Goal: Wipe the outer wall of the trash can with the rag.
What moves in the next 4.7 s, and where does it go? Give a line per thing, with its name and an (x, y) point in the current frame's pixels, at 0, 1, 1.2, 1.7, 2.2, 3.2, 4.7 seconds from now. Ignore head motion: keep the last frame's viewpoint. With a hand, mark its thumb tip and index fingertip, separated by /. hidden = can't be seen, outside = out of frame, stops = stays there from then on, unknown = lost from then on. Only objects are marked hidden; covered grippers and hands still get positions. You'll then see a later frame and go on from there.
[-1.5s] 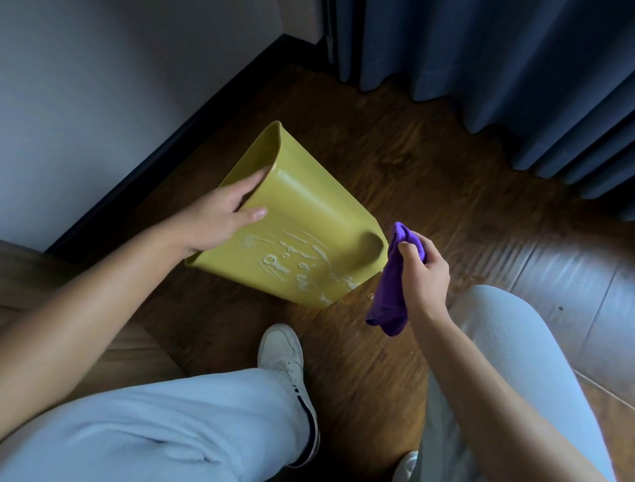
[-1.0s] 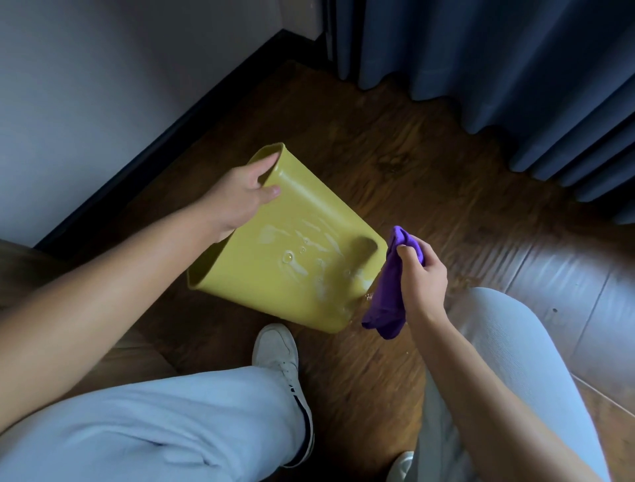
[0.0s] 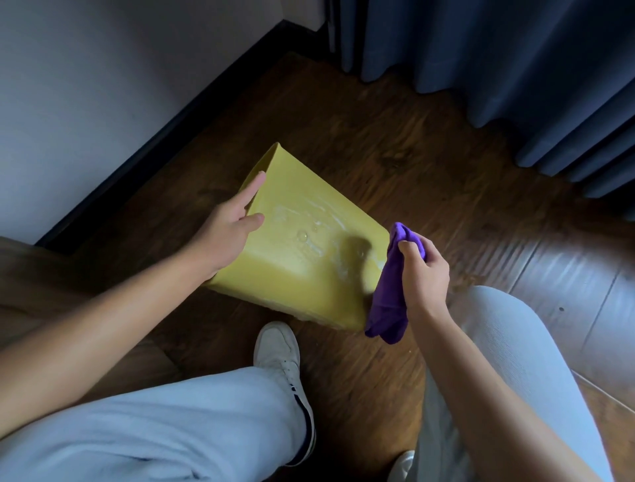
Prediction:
yellow plastic trash can: (298, 244) (294, 241) (292, 243) (294, 243) (301, 240) (300, 238) (314, 228)
purple rag: (391, 285) (339, 242) (362, 270) (368, 289) (316, 228) (349, 223) (304, 243)
left hand: (262, 212)/(265, 168) (253, 222)/(251, 189) (243, 224)/(242, 191) (244, 221)/(242, 189) (249, 219)/(250, 188) (256, 214)/(254, 184) (264, 205)/(268, 179)
right hand: (407, 245)/(403, 230) (307, 211)/(317, 186) (353, 243)/(363, 224) (385, 243)/(390, 243) (266, 197)/(274, 190) (332, 178)/(334, 174) (287, 184)/(288, 202)

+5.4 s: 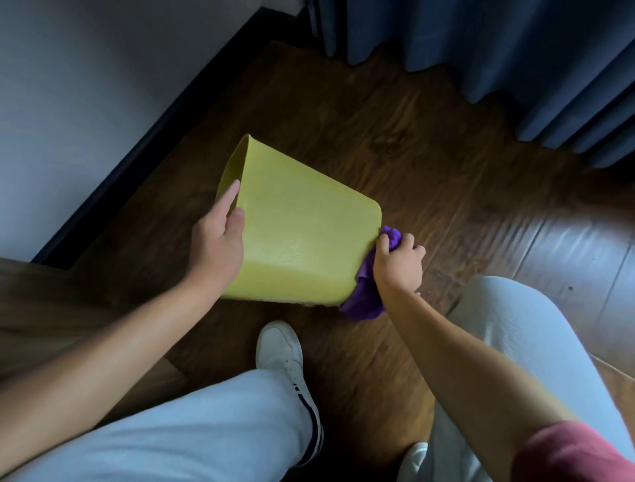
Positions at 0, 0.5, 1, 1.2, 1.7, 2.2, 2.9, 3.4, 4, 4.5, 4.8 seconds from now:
yellow plastic trash can: (293, 229) (297, 229) (292, 233) (293, 231) (288, 217) (277, 218) (278, 224) (282, 242) (280, 245) (283, 250) (286, 253)
purple rag: (371, 278) (357, 274) (378, 258) (396, 252) (393, 257) (395, 256) (399, 259) (407, 255) (405, 257) (389, 243) (382, 248)
left hand: (236, 209)/(234, 181) (239, 210)/(234, 180) (251, 234)/(237, 183) (272, 291)/(269, 246) (247, 243)/(224, 182) (243, 240)/(237, 181) (238, 244)/(261, 210) (213, 195)/(215, 158) (217, 206)/(220, 169) (204, 213)/(201, 186) (206, 214)/(205, 191)
right hand: (388, 233)/(398, 240) (350, 234)/(359, 235) (389, 206)/(393, 210) (401, 195)/(397, 205) (397, 200)/(392, 208) (402, 199)/(397, 205) (403, 202)/(397, 207) (410, 200)/(403, 206) (408, 202)/(402, 205) (373, 186)/(375, 201) (362, 202)/(356, 207)

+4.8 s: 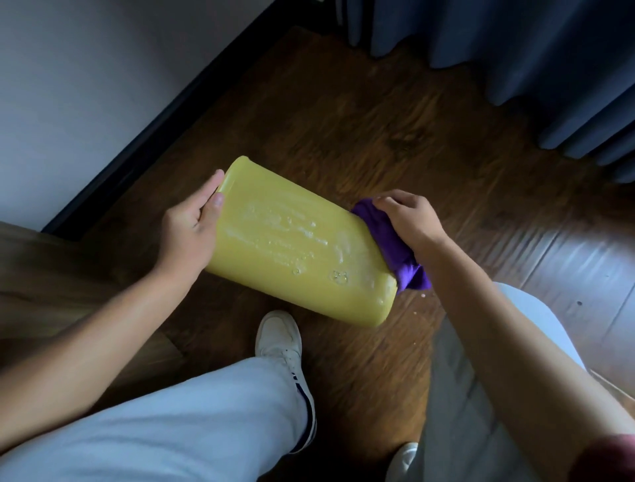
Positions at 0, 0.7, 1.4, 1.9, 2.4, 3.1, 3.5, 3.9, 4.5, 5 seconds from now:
yellow plastic trash can: (296, 244) (290, 236) (299, 214) (288, 207) (301, 207) (295, 208) (291, 209) (292, 205) (284, 199) (298, 193)
purple rag: (393, 246) (385, 251) (317, 191) (375, 242) (327, 172) (387, 243) (361, 187) (345, 223) (393, 261) (368, 196)
left hand: (219, 197)/(220, 174) (219, 182)/(221, 161) (234, 161)/(239, 134) (220, 166)/(221, 143) (235, 162)/(237, 136) (233, 164)/(234, 135) (243, 158)/(242, 130) (219, 156)/(218, 134) (216, 159)/(207, 132) (247, 153)/(242, 119)
right hand: (377, 198)/(370, 202) (381, 239)/(387, 211) (252, 159)/(253, 123) (375, 210)/(375, 192) (288, 139)/(293, 106) (390, 208)/(390, 198) (358, 172)/(356, 148) (307, 214)/(313, 192) (413, 213)/(414, 205) (340, 160)/(343, 143)

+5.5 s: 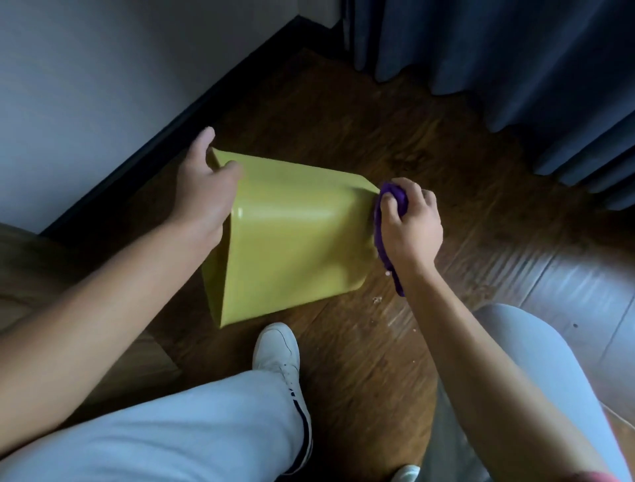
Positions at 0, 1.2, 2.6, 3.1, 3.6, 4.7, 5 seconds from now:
yellow plastic trash can: (283, 234) (285, 226) (299, 228) (285, 224) (280, 199) (238, 182) (238, 182)
purple rag: (387, 235) (389, 249) (379, 231) (377, 213) (389, 241) (324, 130) (306, 117)
left hand: (230, 167)/(207, 126) (249, 160)/(232, 123) (276, 160)/(275, 146) (219, 205)/(208, 157) (197, 191)/(185, 150) (146, 204)/(107, 185) (211, 116)/(204, 88)
right hand: (392, 194)/(395, 180) (381, 213)/(381, 197) (365, 178)/(362, 156) (354, 178)/(361, 134) (365, 180)/(363, 126) (281, 111)/(282, 63) (295, 95)/(260, 13)

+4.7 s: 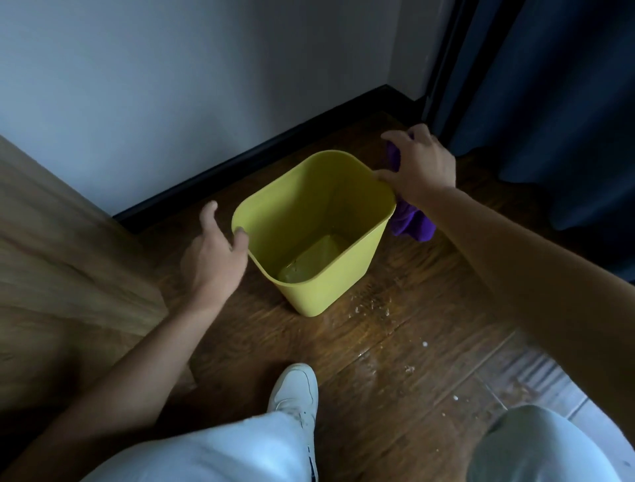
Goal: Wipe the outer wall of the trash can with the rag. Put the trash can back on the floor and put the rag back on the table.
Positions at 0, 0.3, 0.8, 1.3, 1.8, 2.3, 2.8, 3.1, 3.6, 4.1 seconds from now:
purple rag: (409, 199) (421, 198) (470, 262) (468, 259) hidden hidden hidden hidden hidden hidden
left hand: (234, 226)/(207, 201) (339, 178)/(332, 149) (440, 206)/(439, 205) (449, 204)/(466, 207) unknown
right hand: (375, 173)/(386, 134) (417, 177)/(410, 108) (476, 258)/(487, 197) (535, 298)/(532, 293) unknown

